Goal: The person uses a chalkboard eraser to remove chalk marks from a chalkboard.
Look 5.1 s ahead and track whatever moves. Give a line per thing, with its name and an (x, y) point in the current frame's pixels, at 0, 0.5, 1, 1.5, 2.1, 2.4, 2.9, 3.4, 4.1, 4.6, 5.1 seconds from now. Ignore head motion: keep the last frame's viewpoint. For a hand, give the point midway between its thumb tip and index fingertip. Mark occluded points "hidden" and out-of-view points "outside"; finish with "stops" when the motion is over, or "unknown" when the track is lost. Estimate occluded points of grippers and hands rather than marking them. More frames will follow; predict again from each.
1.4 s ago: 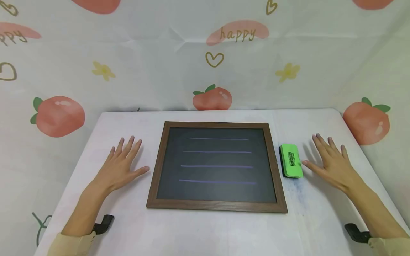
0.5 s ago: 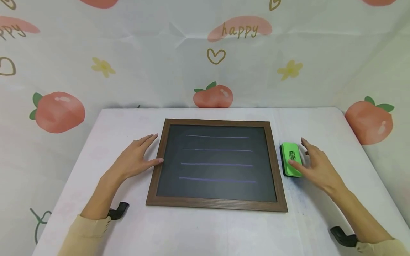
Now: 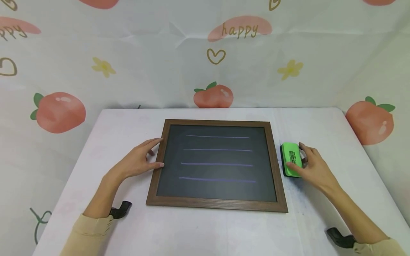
green chalkboard eraser: (291, 160) (292, 160) (295, 155) (290, 142) (275, 135) (269, 135) (264, 135) (262, 137) (259, 136) (256, 135) (254, 134)
right hand: (294, 154) (292, 154) (298, 152) (291, 141) (276, 135) (270, 134) (265, 135) (262, 136) (259, 135) (256, 134) (254, 134)

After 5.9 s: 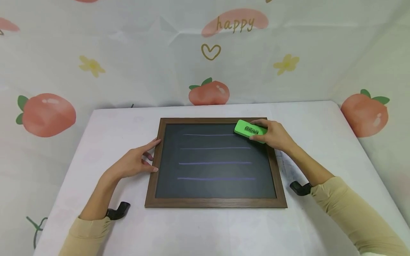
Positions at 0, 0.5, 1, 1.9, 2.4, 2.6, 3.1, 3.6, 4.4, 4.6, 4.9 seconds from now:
green chalkboard eraser: (250, 131) (248, 131) (244, 130) (240, 130) (231, 130) (230, 130) (222, 130) (216, 130) (205, 130) (203, 130) (197, 130)
right hand: (250, 130) (246, 130) (243, 129) (238, 130) (229, 130) (228, 130) (219, 130) (213, 130) (201, 130) (199, 130) (192, 130)

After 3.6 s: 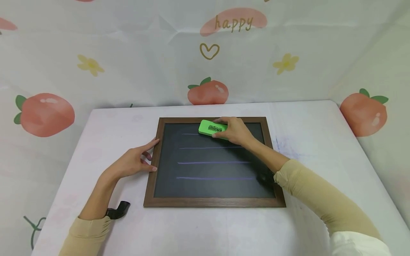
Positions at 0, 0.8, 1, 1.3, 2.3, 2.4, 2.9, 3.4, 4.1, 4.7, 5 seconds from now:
green chalkboard eraser: (215, 129) (204, 130) (202, 129) (196, 129) (193, 131) (197, 130) (204, 130) (217, 131) (232, 131) (240, 131) (246, 132)
right hand: (212, 129) (200, 130) (198, 129) (191, 129) (190, 131) (193, 131) (201, 130) (214, 131) (229, 130) (238, 129) (244, 130)

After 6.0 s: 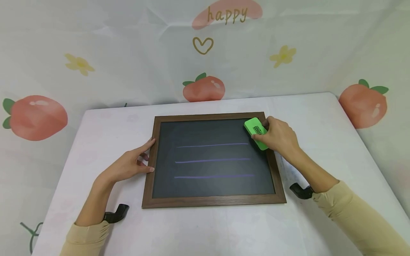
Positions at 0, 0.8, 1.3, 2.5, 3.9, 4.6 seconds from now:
green chalkboard eraser: (258, 134) (248, 136) (242, 136) (220, 138) (196, 141) (189, 142)
right hand: (258, 133) (248, 136) (242, 136) (217, 139) (192, 141) (185, 141)

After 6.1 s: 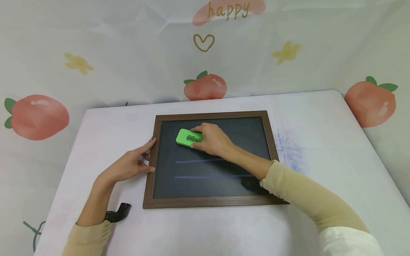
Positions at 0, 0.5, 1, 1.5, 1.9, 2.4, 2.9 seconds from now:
green chalkboard eraser: (192, 139) (205, 137) (215, 136) (227, 134) (235, 134) (242, 133) (250, 132)
right hand: (188, 140) (202, 136) (212, 135) (226, 133) (234, 132) (242, 130) (250, 130)

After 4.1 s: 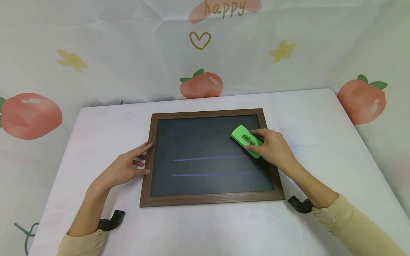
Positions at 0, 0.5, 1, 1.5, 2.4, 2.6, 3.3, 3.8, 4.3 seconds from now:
green chalkboard eraser: (247, 141) (244, 144) (239, 145) (229, 148) (207, 154) (205, 154) (189, 156) (185, 158) (185, 157)
right hand: (248, 140) (244, 144) (238, 145) (227, 148) (206, 153) (202, 154) (186, 156) (182, 158) (182, 158)

